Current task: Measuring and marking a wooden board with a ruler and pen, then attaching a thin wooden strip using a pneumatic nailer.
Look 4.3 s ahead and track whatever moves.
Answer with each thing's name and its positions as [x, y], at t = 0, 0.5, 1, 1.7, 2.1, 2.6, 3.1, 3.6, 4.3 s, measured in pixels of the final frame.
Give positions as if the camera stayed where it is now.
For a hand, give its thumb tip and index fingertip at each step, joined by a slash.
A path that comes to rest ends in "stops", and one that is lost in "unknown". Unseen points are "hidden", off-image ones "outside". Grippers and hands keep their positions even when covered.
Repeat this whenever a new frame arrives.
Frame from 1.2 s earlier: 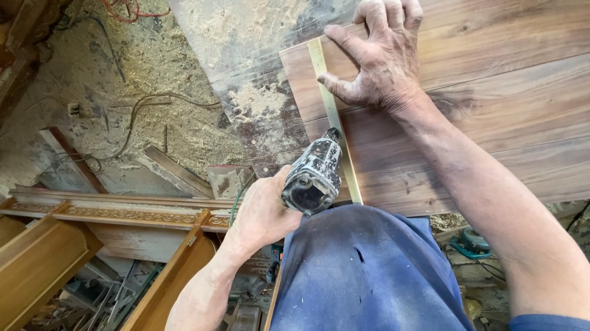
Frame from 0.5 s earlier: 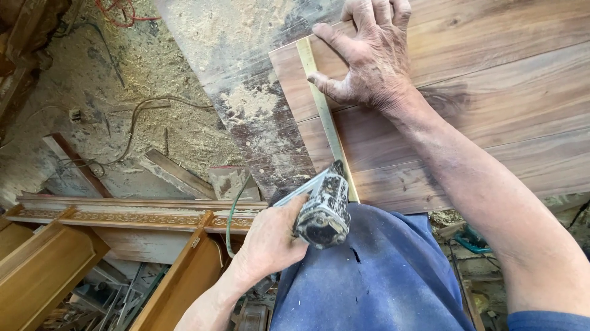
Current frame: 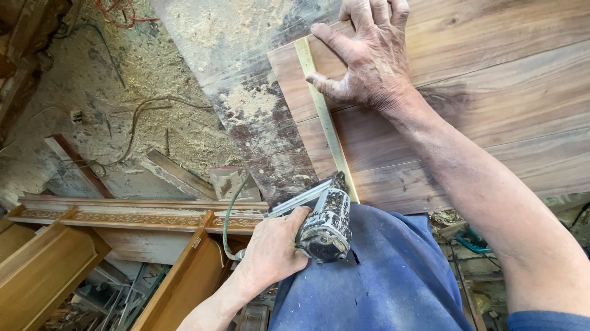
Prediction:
pneumatic nailer: [325, 221] [314, 205] [307, 239] [304, 227] [326, 225] [327, 219] [333, 237] [334, 237] [329, 267]
left hand: [302, 246]/[309, 215] [293, 236]/[302, 198] [301, 262]/[302, 224] [295, 253]/[292, 224] [320, 247]/[312, 228] [325, 243]/[318, 230] [331, 263]/[324, 244] [318, 259]/[317, 244] [310, 289]/[324, 256]
right hand: [305, 74]/[315, 30] [306, 74]/[315, 32] [348, 180]/[339, 151] [364, 212]/[351, 200] [357, 213]/[353, 206] [357, 215]/[353, 208] [356, 212]/[357, 202] [357, 209]/[357, 202] [368, 244]/[354, 239]

